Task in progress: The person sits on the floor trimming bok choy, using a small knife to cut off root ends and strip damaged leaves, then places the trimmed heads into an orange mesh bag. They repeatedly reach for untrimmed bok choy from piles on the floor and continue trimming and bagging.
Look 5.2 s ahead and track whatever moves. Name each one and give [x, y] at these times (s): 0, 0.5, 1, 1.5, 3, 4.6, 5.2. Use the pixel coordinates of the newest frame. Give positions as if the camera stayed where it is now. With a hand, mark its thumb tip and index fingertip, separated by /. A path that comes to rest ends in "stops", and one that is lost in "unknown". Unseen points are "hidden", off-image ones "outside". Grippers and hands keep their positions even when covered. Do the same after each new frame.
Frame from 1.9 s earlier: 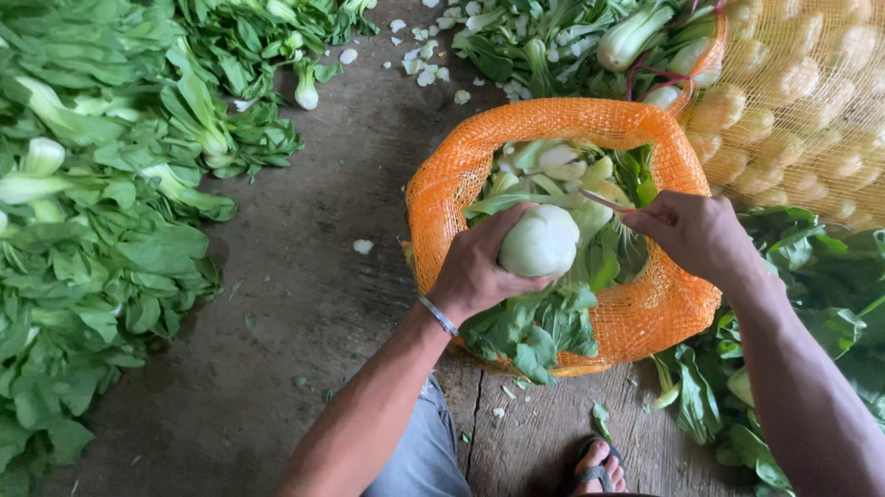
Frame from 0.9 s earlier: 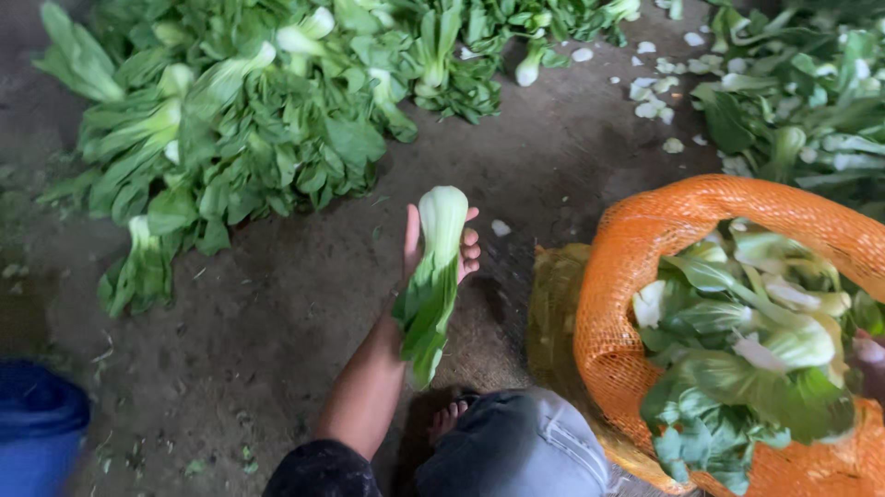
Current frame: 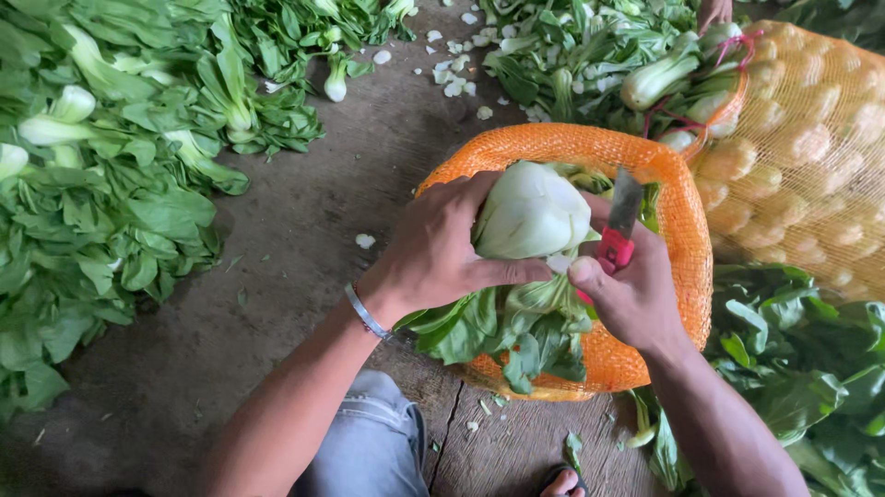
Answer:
small red-handled knife: [617, 242] [601, 201] [611, 191] [602, 214] [611, 223] hidden hidden
large bok choy head: [514, 235] [516, 248] [464, 185] [460, 208] [515, 243] [311, 453] hidden
left hand: [551, 285]/[522, 193] [547, 272]/[530, 221] [488, 219]/[466, 152] [486, 241]/[498, 203] [534, 284]/[532, 220] [319, 404]/[327, 408] outside
right hand: [577, 262]/[567, 200] [557, 231]/[558, 215] [554, 227]/[585, 186] [580, 240]/[601, 171] [607, 232]/[633, 225] [622, 210]/[629, 224] unknown

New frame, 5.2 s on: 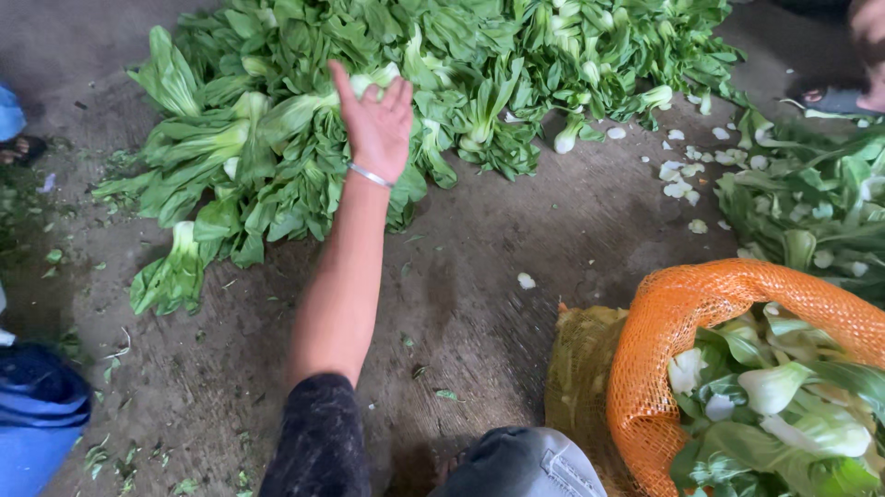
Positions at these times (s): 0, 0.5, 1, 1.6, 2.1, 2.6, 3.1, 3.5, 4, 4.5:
large bok choy head: hidden hidden outside outside outside outside [821, 411] [769, 398] [775, 395] [802, 372]
left hand: [332, 73]/[380, 89] [623, 378]/[632, 348] [533, 389]/[531, 429] outside outside outside [808, 476]/[876, 372] [713, 406]/[792, 353] [787, 414]/[808, 387] [834, 436]/[846, 374]

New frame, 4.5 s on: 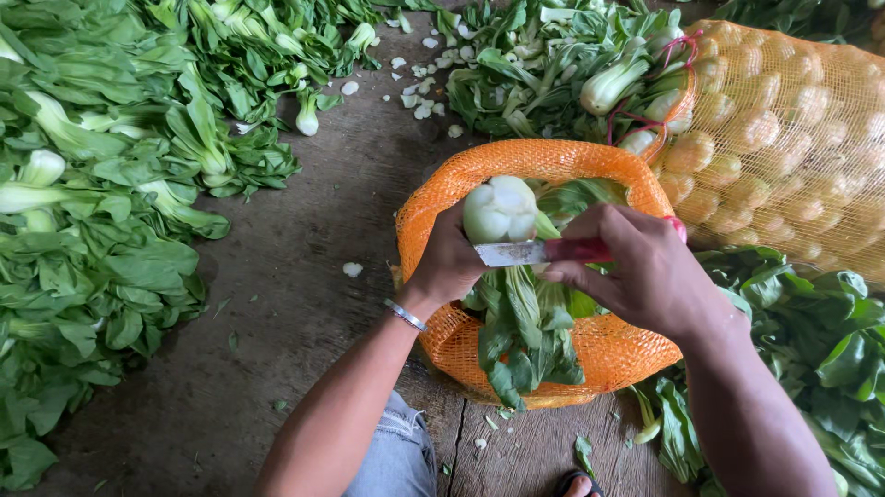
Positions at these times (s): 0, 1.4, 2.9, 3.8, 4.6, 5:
small red-handled knife: [560, 250] [588, 227] [594, 211] [635, 190] [610, 200] [766, 267]
large bok choy head: [501, 221] [508, 229] [507, 242] [262, 365] hidden hidden
left hand: [526, 257]/[521, 204] [531, 269]/[520, 203] [526, 278]/[514, 215] [254, 355]/[278, 340] [136, 217]/[250, 137] [276, 284]/[434, 208]
right hand: [558, 274]/[579, 243] [587, 247]/[598, 224] [605, 220]/[624, 220] [622, 177]/[613, 199] [627, 191]/[615, 208] [761, 297]/[755, 299]

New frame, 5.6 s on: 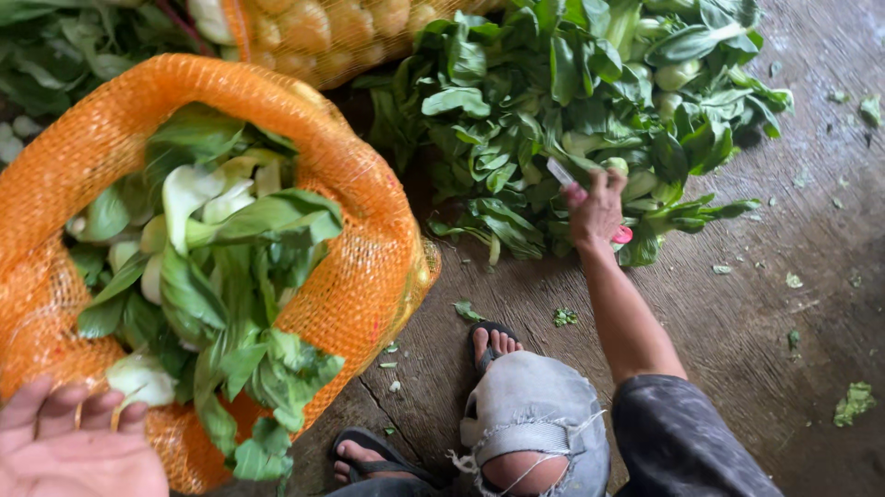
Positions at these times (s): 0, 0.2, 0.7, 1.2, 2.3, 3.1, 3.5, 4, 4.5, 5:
small red-handled knife: [575, 193] [582, 179] [566, 185] [520, 178] [76, 250] [93, 256] [81, 277] [85, 256] [139, 201] [128, 300]
small bok choy head: hidden hidden [551, 159] [427, 160] [10, 300] [20, 317] [19, 317] [26, 317] [32, 341] [61, 344]
left hand: [24, 442]/[52, 420] [35, 442]/[42, 420] [45, 394]/[109, 375] [234, 319]/[234, 268] [58, 287]/outside [24, 320]/outside [8, 337]/[7, 274] [16, 342]/[16, 272] [30, 372]/[19, 286] [76, 364]/[73, 294]
right hand: [563, 184]/[588, 169] [565, 166]/[610, 136] [559, 177]/[571, 171] [486, 184]/[480, 166] [41, 302]/outside [83, 292]/[65, 222] [79, 295]/[103, 233] [87, 276]/[113, 219] [142, 202]/[166, 173] [131, 322]/[138, 262]

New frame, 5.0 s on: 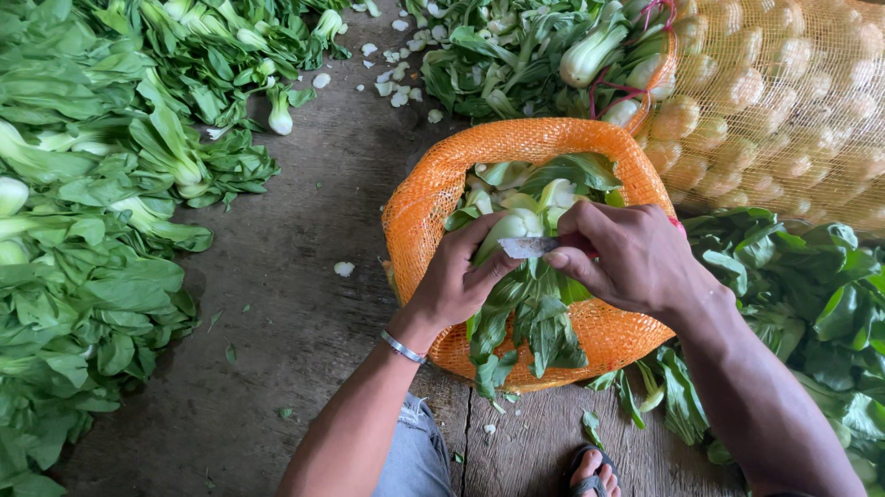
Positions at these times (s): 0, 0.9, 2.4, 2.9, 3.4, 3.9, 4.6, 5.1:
small red-handled knife: [553, 246] [559, 256] [641, 190] [670, 159] [638, 199] [749, 416] [666, 409] [636, 421]
small bok choy head: [506, 240] [513, 245] [555, 234] [288, 374] hidden hidden hidden hidden
left hand: [522, 257]/[521, 221] [522, 265]/[522, 226] [561, 294]/[509, 203] [325, 332]/[324, 331] outside/[157, 117] [563, 460]/[577, 390] [490, 433]/[493, 378] [500, 452]/[505, 403]
right hand: [550, 258]/[573, 232] [564, 267]/[579, 244] [592, 196]/[606, 202] [634, 157]/[640, 157] [616, 210]/[627, 196] [727, 411]/[740, 418] [627, 394]/[696, 383] [606, 345]/[649, 344]

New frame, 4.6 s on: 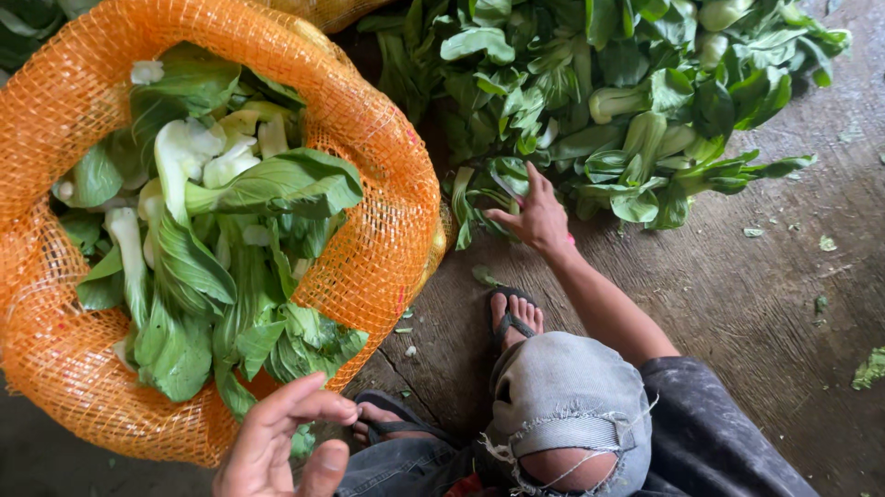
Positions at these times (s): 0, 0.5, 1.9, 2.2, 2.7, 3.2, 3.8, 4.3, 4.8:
small red-handled knife: [523, 202] [508, 231] [347, 111] [457, 127] [501, 224] [528, 282] [504, 284] [617, 124] [296, 96]
open orange mesh bag: [214, 228] [214, 228] [257, 234] [266, 254] [240, 302] [229, 305] [235, 298] [187, 245] [183, 250]
bunch of loose bok choy leaves: [477, 200] [502, 199] [196, 246] stops
left hand: [339, 446]/[309, 383] [358, 456]/[344, 389] [135, 372]/[124, 356] [68, 394]/[97, 349] outside/[16, 411] outside [12, 454]/outside [343, 424]/[319, 371] outside/[284, 469]
right hand: [486, 216]/[530, 157] [440, 189]/[474, 154] [328, 175]/[287, 101] [415, 124]/[435, 105] [439, 184]/[435, 156] [459, 316]/[467, 296] [446, 298]/[435, 288] [555, 133]/[569, 150] [285, 164]/[297, 99]

